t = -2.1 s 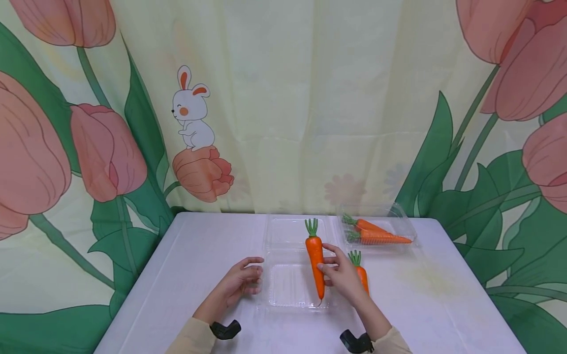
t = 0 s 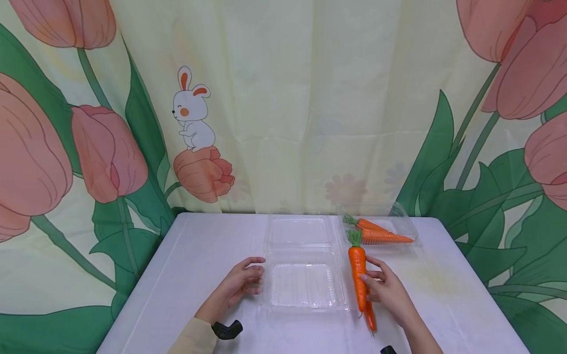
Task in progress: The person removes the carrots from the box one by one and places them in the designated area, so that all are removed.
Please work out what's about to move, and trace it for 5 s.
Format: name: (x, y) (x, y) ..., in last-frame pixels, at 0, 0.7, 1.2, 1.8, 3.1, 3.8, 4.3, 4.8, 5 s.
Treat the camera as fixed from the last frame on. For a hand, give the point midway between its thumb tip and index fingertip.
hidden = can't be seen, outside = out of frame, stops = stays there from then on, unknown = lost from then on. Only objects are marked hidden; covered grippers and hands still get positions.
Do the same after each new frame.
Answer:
orange toy carrot: (358, 268) (376, 280) (383, 288) (384, 288) (381, 287) stops
right hand: (367, 268) (385, 278) (393, 286) (394, 288) (393, 286) (387, 284) (386, 284) (394, 281) (401, 278)

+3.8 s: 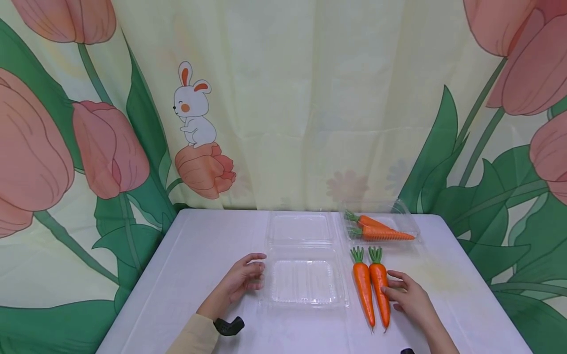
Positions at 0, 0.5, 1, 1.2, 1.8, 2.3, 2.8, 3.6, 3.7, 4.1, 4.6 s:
clear plastic clamshell box: (303, 263) (303, 263) (303, 263) (303, 263) (298, 262) (292, 263) (285, 262) (271, 261) stops
clear plastic clamshell box: (380, 222) (380, 222) (380, 222) (380, 222) (380, 222) (380, 222) (380, 222) (370, 221) stops
orange toy carrot: (379, 233) (379, 233) (379, 233) (379, 233) (379, 233) (379, 233) (379, 233) (369, 230) stops
orange toy carrot: (371, 222) (371, 222) (371, 222) (371, 222) (371, 222) (371, 222) (371, 222) (362, 220) stops
left hand: (267, 263) (266, 263) (266, 264) (265, 264) (261, 263) (255, 263) (248, 264) (234, 263) (234, 263) (226, 256) (277, 247)
right hand: (388, 281) (387, 281) (395, 278) (402, 274) (431, 253) (434, 243) (425, 241) (413, 238) (411, 238) (413, 234) (408, 224)

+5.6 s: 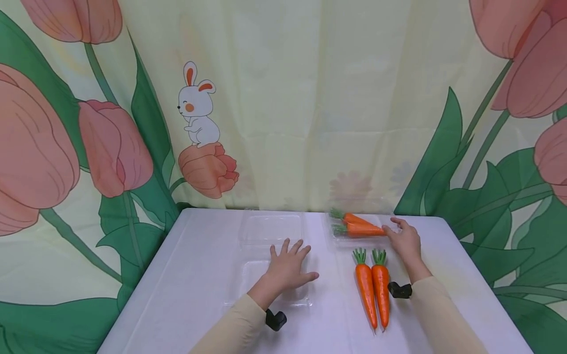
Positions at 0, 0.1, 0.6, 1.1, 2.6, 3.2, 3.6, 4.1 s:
clear plastic clamshell box: (270, 262) (269, 261) (260, 261) (251, 261) (220, 257) stops
clear plastic clamshell box: (361, 223) (360, 223) (350, 224) (340, 224) (316, 243) (316, 246) stops
orange toy carrot: (361, 230) (360, 231) (350, 231) (340, 230) (315, 252) (315, 255) (315, 256) (313, 260)
orange toy carrot: (356, 220) (355, 220) (346, 221) (334, 220) (312, 241) (313, 244) stops
left hand: (317, 262) (315, 263) (303, 263) (293, 261) (260, 258) (273, 259) (280, 258) (279, 265)
right hand: (394, 224) (392, 224) (381, 223) (367, 223) (345, 246) (352, 250) (360, 256) (358, 266)

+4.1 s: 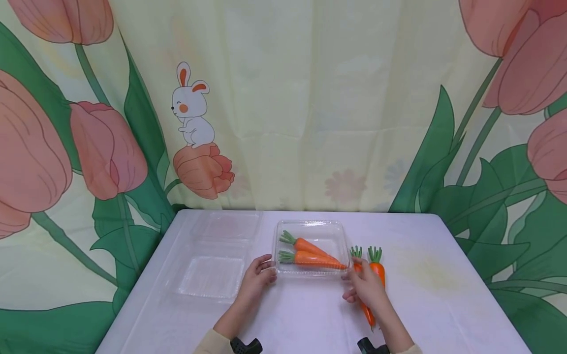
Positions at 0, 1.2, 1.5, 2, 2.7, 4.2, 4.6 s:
clear plastic clamshell box: (311, 249) (311, 251) (311, 251) (311, 251) (312, 251) (313, 265) (312, 265)
orange toy carrot: (310, 259) (310, 262) (310, 262) (310, 262) (311, 261) (312, 278) (310, 281)
orange toy carrot: (307, 247) (308, 250) (307, 249) (307, 249) (309, 249) (309, 263) (308, 266)
right hand: (354, 264) (356, 271) (355, 272) (355, 271) (355, 270) (364, 276) (363, 259)

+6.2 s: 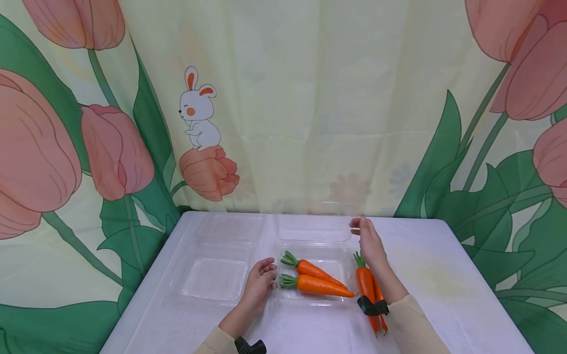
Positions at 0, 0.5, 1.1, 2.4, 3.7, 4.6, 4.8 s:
right hand: (362, 220) (354, 223) (350, 240) (344, 239) (313, 270) (306, 288) (305, 288)

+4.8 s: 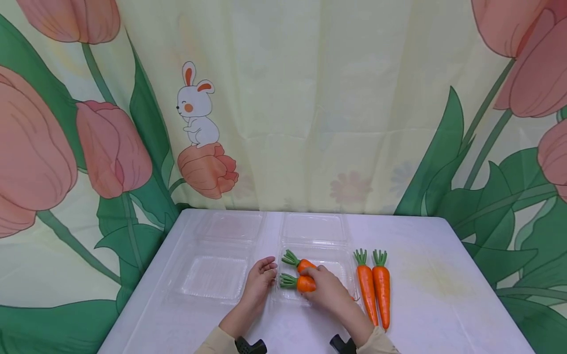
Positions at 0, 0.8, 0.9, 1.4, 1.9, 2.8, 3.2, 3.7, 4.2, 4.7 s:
orange toy carrot: (308, 284) (308, 285) (308, 285) (310, 280) (314, 272) (322, 251) (324, 253) (327, 254) (331, 256) (337, 259)
right hand: (304, 287) (305, 287) (305, 287) (307, 283) (310, 273) (321, 247) (327, 244) (332, 242) (337, 243) (344, 245)

